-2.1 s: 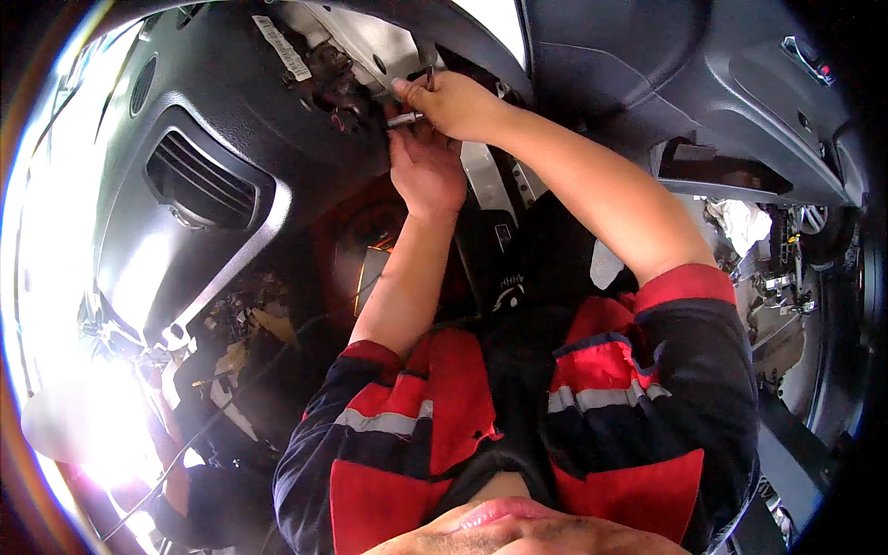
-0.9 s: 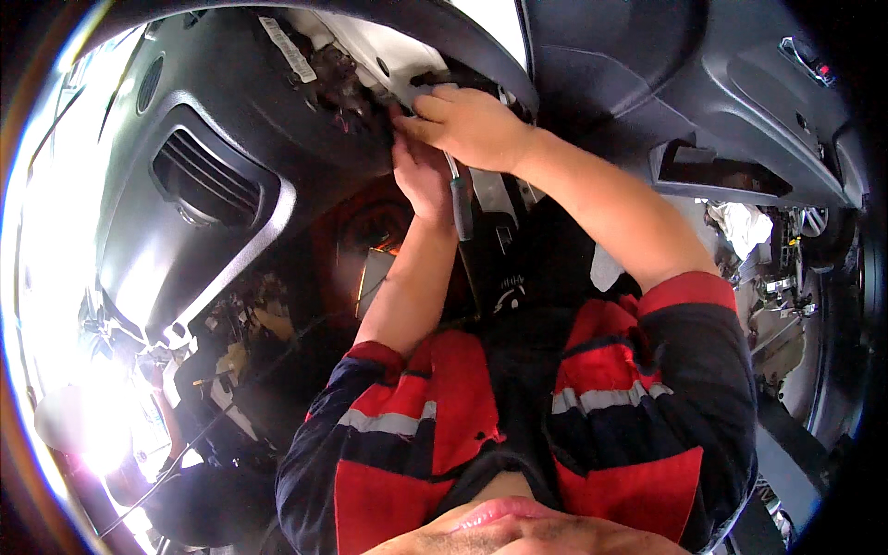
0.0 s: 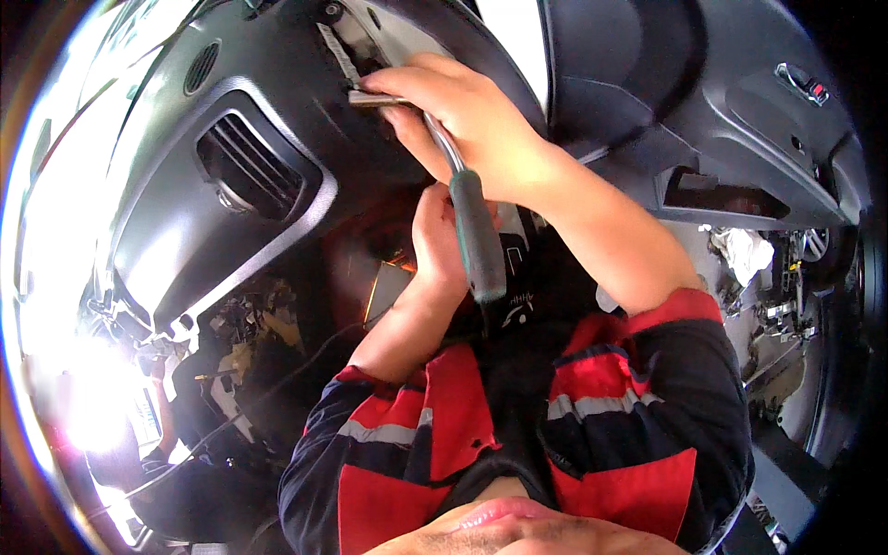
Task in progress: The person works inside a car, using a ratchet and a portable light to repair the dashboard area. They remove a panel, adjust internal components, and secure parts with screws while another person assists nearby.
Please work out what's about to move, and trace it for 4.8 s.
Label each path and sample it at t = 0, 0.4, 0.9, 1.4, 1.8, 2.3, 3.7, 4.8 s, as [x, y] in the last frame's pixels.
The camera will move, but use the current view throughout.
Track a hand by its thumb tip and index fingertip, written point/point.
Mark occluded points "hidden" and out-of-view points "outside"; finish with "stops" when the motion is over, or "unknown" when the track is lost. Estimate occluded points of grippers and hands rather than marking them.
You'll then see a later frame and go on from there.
ratchet wrench with green-black handle: [455, 166] [425, 122] [427, 7] [461, 137] [450, 139] outside [449, 66] [470, 113]
left hand: [452, 181]/[467, 184] [434, 187]/[444, 205] [401, 187]/[416, 219] [371, 130]/[354, 140] [369, 103]/[363, 86] [372, 95]/[367, 86] [384, 80]/[373, 73] [385, 82]/[380, 69]
right hand: [398, 107]/[370, 83] [394, 70]/[350, 62] [405, 90]/[380, 87] [423, 78]/[376, 64] [412, 87]/[394, 68] [417, 81]/[395, 69] [417, 76]/[406, 66] [421, 69]/[415, 59]

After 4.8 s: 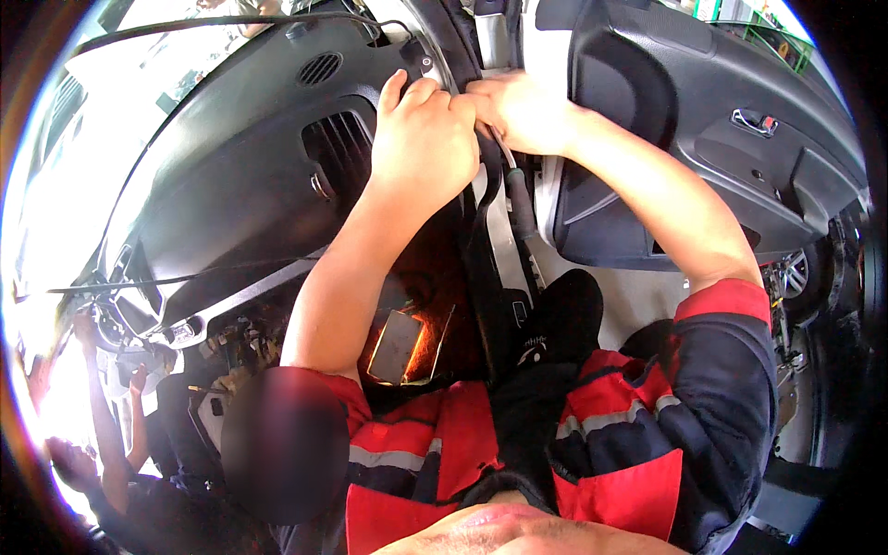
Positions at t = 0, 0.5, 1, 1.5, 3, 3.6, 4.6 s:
ratchet wrench with green-black handle: [511, 164] [498, 93] [512, 97] [510, 161] [489, 84] [490, 75] [508, 164]

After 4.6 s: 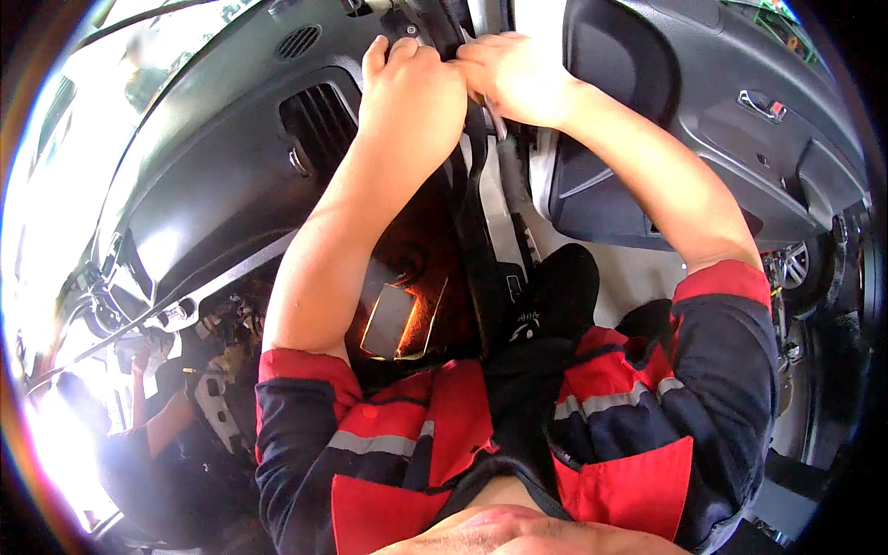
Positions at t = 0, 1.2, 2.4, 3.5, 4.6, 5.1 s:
ratchet wrench with green-black handle: [499, 130] [505, 134] [515, 122] [502, 55] [538, 281] [517, 249]
left hand: [437, 90]/[440, 83] [438, 91]/[440, 83] [450, 95]/[448, 83] [446, 95]/[445, 89] [502, 254]/[503, 271] [537, 273]/[537, 262]
right hand: [466, 98]/[453, 91] [462, 87]/[447, 75] [470, 78]/[469, 72] [475, 95]/[467, 91] [545, 242]/[528, 221] [529, 237]/[514, 248]

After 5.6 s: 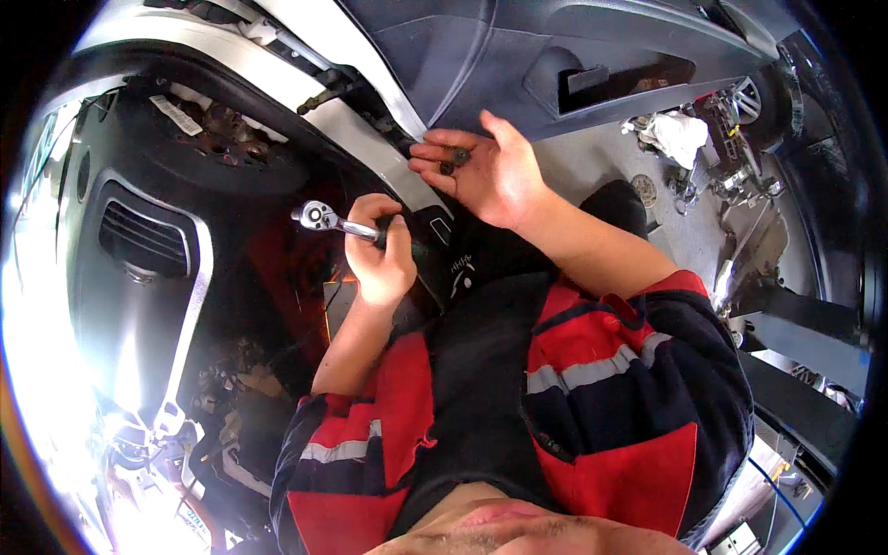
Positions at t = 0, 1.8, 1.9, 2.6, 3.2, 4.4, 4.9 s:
ratchet wrench with green-black handle: [350, 228] [217, 76] [213, 78] [206, 103] [209, 51] [185, 68] [176, 61]
left hand: [396, 222]/[396, 211] [163, 166]/[154, 148] [139, 176]/[132, 156] [122, 148]/[118, 127] [146, 91]/[119, 96] [160, 86]/[134, 90] [157, 81]/[126, 87]
right hand: [479, 117]/[427, 140] [240, 92]/[258, 110] [231, 90]/[254, 110] [213, 118]/[241, 125] [217, 62]/[253, 30] [216, 67]/[216, 59] [201, 51]/[211, 42]

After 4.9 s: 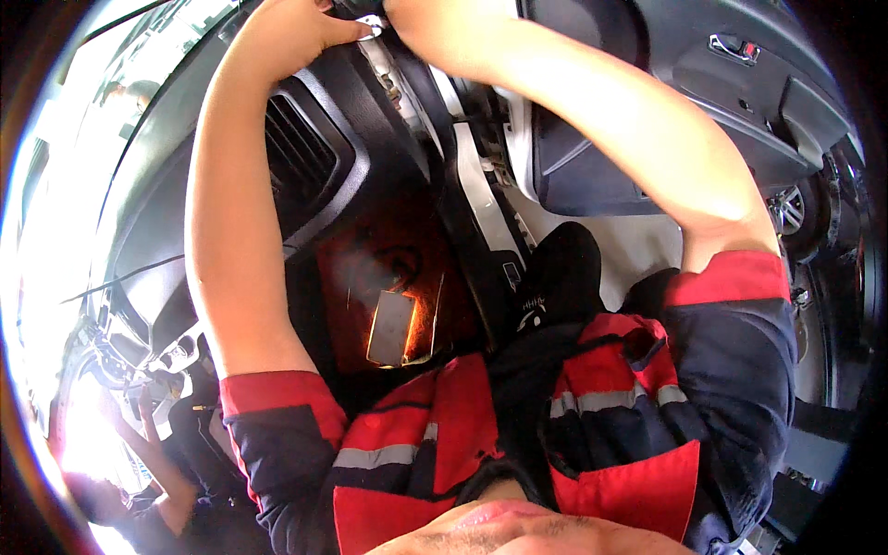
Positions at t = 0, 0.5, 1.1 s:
ratchet wrench with green-black handle: [377, 21] [384, 11] [452, 52]
left hand: [367, 25]/[322, 13] [362, 24]/[338, 20] [387, 102]/[318, 51]
right hand: [407, 26]/[411, 23] [422, 13]/[424, 8] [484, 73]/[470, 55]

